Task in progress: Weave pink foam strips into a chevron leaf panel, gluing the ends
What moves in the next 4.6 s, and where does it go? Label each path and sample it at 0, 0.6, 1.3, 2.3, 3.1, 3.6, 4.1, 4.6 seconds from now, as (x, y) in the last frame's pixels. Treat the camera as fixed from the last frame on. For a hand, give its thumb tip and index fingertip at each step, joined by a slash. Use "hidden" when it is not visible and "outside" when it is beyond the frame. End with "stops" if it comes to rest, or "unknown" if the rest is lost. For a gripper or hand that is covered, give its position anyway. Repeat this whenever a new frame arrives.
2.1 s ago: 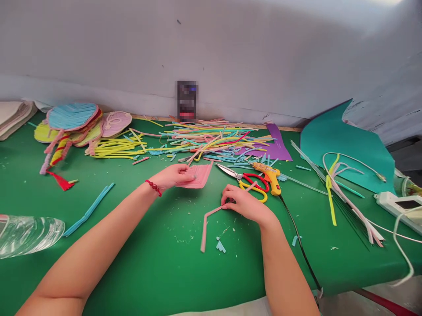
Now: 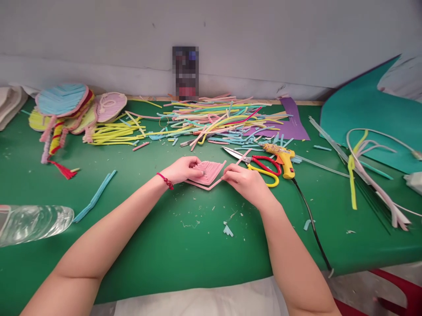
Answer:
pink chevron leaf panel: (207, 173) (209, 178) (208, 180) (211, 181) (203, 181) stops
bent pink strip: (218, 182) (220, 181) (219, 181) (220, 180) (219, 180) (219, 180) (219, 180) (223, 174)
left hand: (207, 175)/(202, 171) (207, 177)/(203, 175) (205, 178)/(199, 179) (207, 182)/(211, 181) (188, 192)/(190, 182) (187, 187)/(187, 186) stops
right hand: (227, 176)/(224, 182) (226, 177)/(224, 183) (225, 178)/(223, 183) (226, 174)/(222, 175) (225, 176)/(222, 175) (224, 176)/(222, 176) (224, 175)/(220, 171) (198, 194)/(200, 195)

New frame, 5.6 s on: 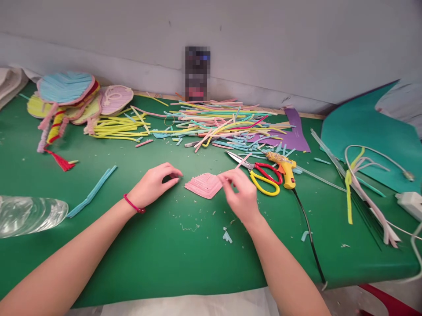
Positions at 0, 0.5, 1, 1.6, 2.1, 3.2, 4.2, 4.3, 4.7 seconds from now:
bent pink strip: (219, 188) (225, 180) (222, 182) stops
left hand: (179, 178)/(182, 178) (212, 232)/(215, 198) (209, 229)/(213, 199) (208, 227)/(214, 199) (202, 204)/(201, 180) (200, 205)/(206, 204) (119, 112)/(64, 72) (123, 115)/(78, 82) (158, 116)/(162, 111)
right hand: (222, 178)/(218, 182) (241, 167)/(241, 167) (226, 176)/(226, 175) (226, 175)/(225, 176) (226, 175)/(225, 176) (222, 191)/(217, 191) (234, 175)/(229, 171) (233, 175)/(228, 172) (230, 176)/(225, 174)

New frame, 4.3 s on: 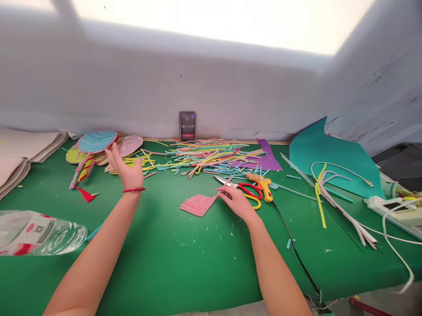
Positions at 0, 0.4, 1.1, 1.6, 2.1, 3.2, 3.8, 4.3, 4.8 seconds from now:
long pink strip: (159, 154) (165, 152) (170, 134) (152, 104) hidden (252, 180) (245, 180) (218, 185) (221, 188)
left hand: (140, 157)/(118, 142) (162, 155)/(165, 151) (163, 130)/(166, 132) (152, 103)/(157, 107) unknown
right hand: (220, 194)/(216, 192) (218, 195)/(214, 194) (218, 195)/(214, 195) (218, 195)/(214, 195) (217, 196)/(213, 196) (265, 174)/(252, 181) (249, 176)/(243, 181) (214, 196)/(209, 185) (222, 189)/(220, 186)

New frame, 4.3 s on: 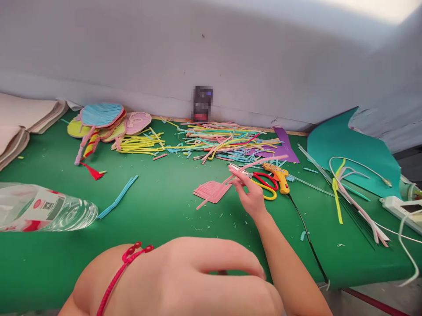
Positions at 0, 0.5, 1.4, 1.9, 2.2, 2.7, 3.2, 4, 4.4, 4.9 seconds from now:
long pink strip: (239, 172) (240, 176) (252, 169) (256, 169) (267, 172) (286, 170) (253, 172) (264, 179) (259, 166) (251, 172)
left hand: outside (247, 294)/(273, 295) (229, 180)/(227, 192) (241, 188)/(234, 200) (246, 196)/(239, 209) (259, 216)/(240, 233) (230, 191)/(225, 200) (226, 190)/(225, 200) (225, 186)/(221, 195) (228, 188)/(223, 196)
right hand: (234, 183)/(229, 171) (241, 177)/(238, 173) (250, 171)/(235, 173) (255, 168)/(244, 179) (271, 163)/(262, 174) (295, 161)/(282, 172) (254, 170)/(242, 179) (291, 163)/(290, 182) (314, 165)/(307, 168) (248, 183)/(243, 176)

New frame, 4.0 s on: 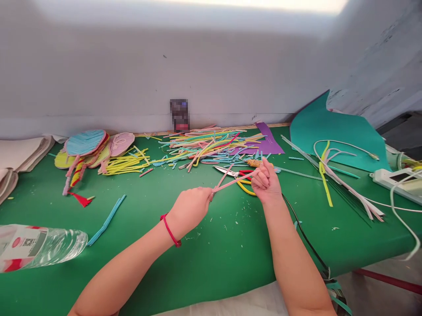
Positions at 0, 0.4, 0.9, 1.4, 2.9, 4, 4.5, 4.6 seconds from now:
long pink strip: (242, 177) (234, 166) (226, 173) (221, 187) (233, 216) (228, 219) stops
left hand: (207, 195)/(208, 205) (205, 191)/(203, 201) (208, 193)/(207, 201) (195, 195)/(196, 207) (211, 236)/(204, 213) (183, 203)/(184, 199) stops
right hand: (264, 158)/(268, 176) (286, 156)/(280, 160) (222, 185)/(219, 179) (220, 187)/(219, 190) (210, 213)/(214, 220) (209, 214)/(214, 219) (210, 215)/(211, 218) (209, 216)/(211, 218)

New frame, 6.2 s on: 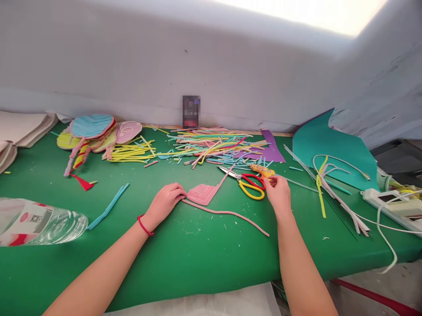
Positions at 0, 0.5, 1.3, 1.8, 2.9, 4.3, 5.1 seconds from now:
pink chevron leaf panel: (202, 194) (202, 194) (203, 194) (202, 187) (193, 166) (197, 168) (197, 168)
bent pink strip: (217, 189) (217, 189) (219, 189) (217, 180) (199, 156) stops
yellow hot glue gun: (266, 174) (272, 171) (265, 160) (248, 164) (235, 169) (229, 173) (230, 172)
left hand: (185, 195)/(186, 197) (184, 196)/(186, 197) (199, 187)/(198, 185) (199, 188)/(191, 187) (194, 166)/(193, 173) (198, 168)/(202, 170) (198, 168)/(201, 171)
right hand: (264, 177)/(267, 179) (275, 175)/(275, 180) (246, 173)/(261, 171) (237, 174)/(246, 171) (228, 181)/(235, 176) (226, 183)/(229, 177) (227, 181)/(231, 179)

